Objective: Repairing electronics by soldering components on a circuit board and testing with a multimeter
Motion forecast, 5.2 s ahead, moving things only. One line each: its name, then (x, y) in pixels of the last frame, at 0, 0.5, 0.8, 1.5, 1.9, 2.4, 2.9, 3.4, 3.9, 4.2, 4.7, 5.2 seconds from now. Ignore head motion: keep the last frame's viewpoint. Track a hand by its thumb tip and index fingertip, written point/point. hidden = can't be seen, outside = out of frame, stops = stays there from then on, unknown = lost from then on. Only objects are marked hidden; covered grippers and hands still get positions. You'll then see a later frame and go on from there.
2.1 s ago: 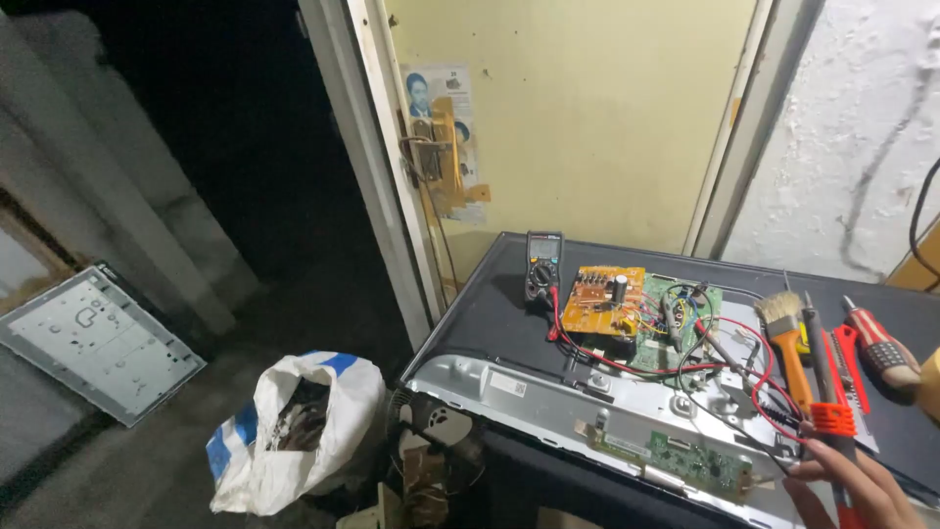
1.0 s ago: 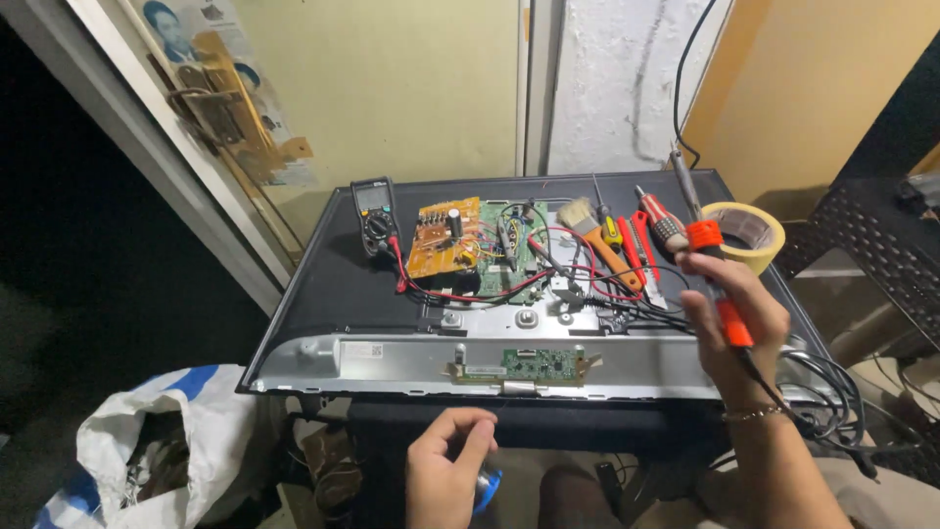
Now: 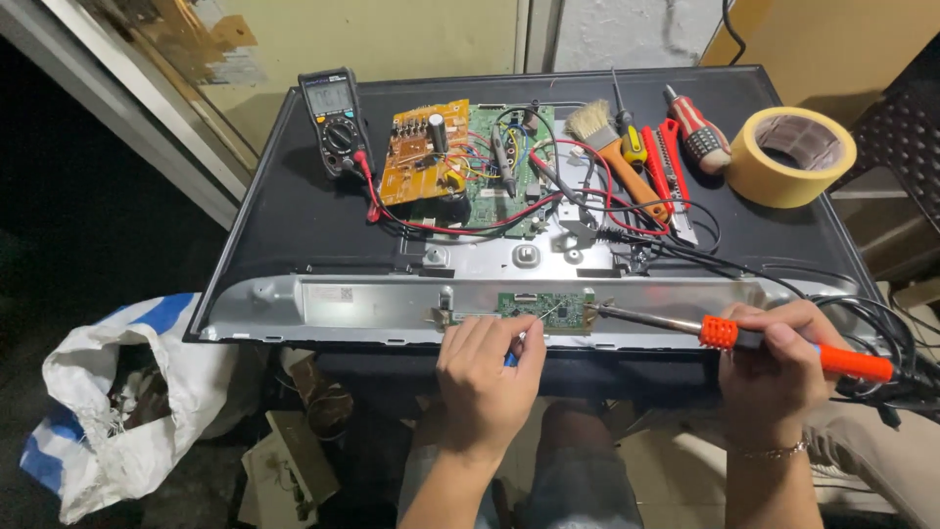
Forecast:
right hand: (774, 331)/(748, 333) (778, 330)/(743, 332) (747, 318)/(760, 333) (743, 315)/(760, 330) (747, 317)/(760, 329) (758, 324)/(753, 339) (757, 322)/(754, 338) (746, 319)/(759, 333) (746, 319)/(760, 330) (783, 330)/(752, 329) (773, 325)/(752, 324) (750, 316)/(746, 333)

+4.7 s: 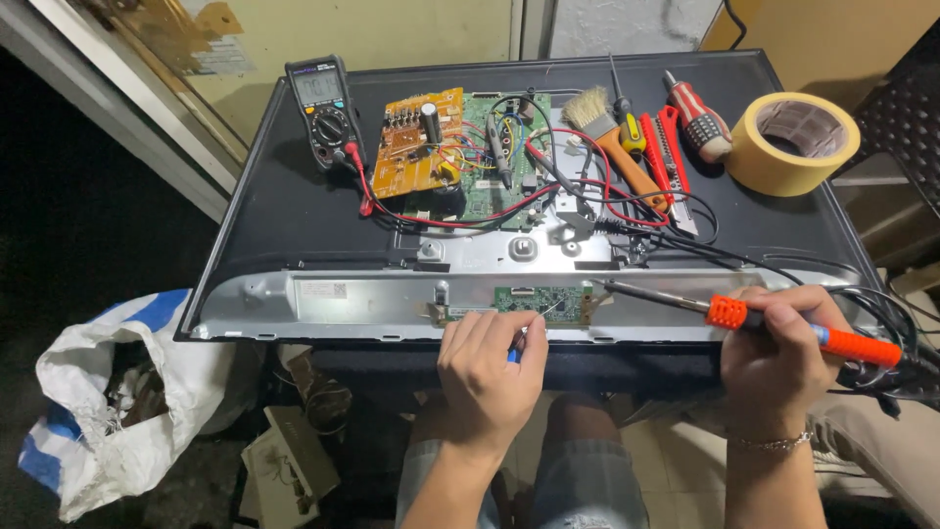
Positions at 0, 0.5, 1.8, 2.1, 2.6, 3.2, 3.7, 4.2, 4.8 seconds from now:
orange-handled soldering iron: (731, 313) (719, 320) (734, 320) (735, 319) (739, 318) (770, 315) (773, 320) stops
solder wire on blue spool: (519, 344) (516, 346) (515, 345) (514, 343) (483, 342) (551, 354) (580, 317) (590, 318) (592, 334)
left hand: (532, 317)/(534, 327) (532, 319)/(534, 329) (530, 317)/(534, 325) (530, 317)/(534, 325) (514, 311)/(512, 310) (566, 338)/(568, 328) (598, 319)/(582, 313) (600, 318)/(594, 326) (618, 331)/(610, 338)
right hand: (777, 315)/(755, 314) (753, 306)/(749, 324) (787, 316)/(757, 327) (787, 317)/(761, 324) (752, 302)/(776, 324) (840, 321)/(798, 322) (846, 331)/(801, 328) (848, 331)/(797, 326) (855, 333)/(800, 327)

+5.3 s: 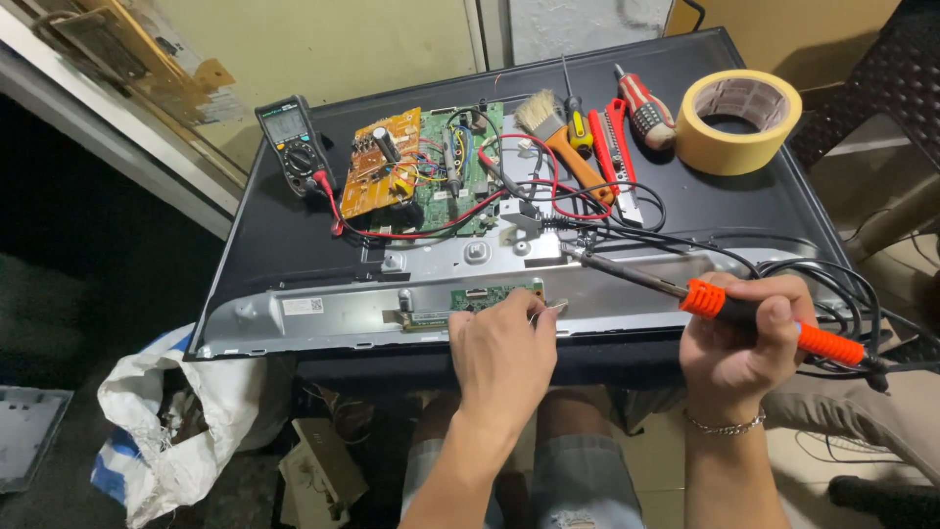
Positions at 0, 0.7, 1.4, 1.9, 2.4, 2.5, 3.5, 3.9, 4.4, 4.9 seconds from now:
orange-handled soldering iron: (709, 300) (707, 301) (710, 298) (703, 298) (704, 296) (702, 296) (678, 312) (669, 312) stops
solder wire on blue spool: (535, 319) hidden hidden hidden (429, 334) (434, 332) (454, 318) stops
left hand: (549, 310)/(541, 322) (545, 316)/(520, 326) (546, 313)/(523, 305) (563, 306)/(538, 296) (465, 305)/(455, 304) (461, 309)/(456, 306) (467, 305)/(461, 318) stops
right hand: (776, 306)/(738, 307) (772, 305)/(736, 306) (774, 304)/(744, 305) (765, 304)/(735, 301) (769, 300)/(737, 302) (766, 299)/(738, 301) (722, 302)/(708, 312) (712, 303)/(701, 315) stops

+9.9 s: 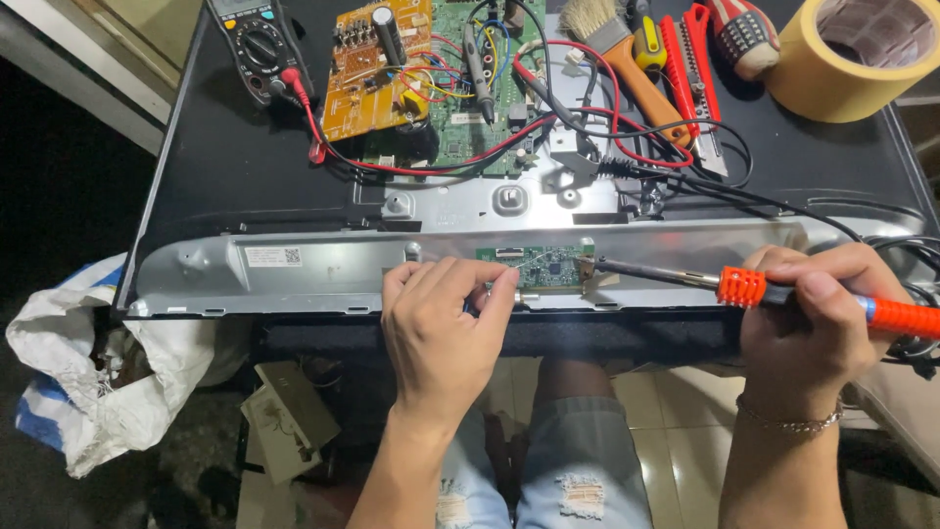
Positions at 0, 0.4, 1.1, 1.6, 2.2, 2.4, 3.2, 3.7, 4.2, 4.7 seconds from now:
right hand: (814, 281)/(789, 294) (825, 282)/(793, 294) (825, 280)/(788, 290) (783, 265)/(796, 285) (815, 282)/(786, 288) stops

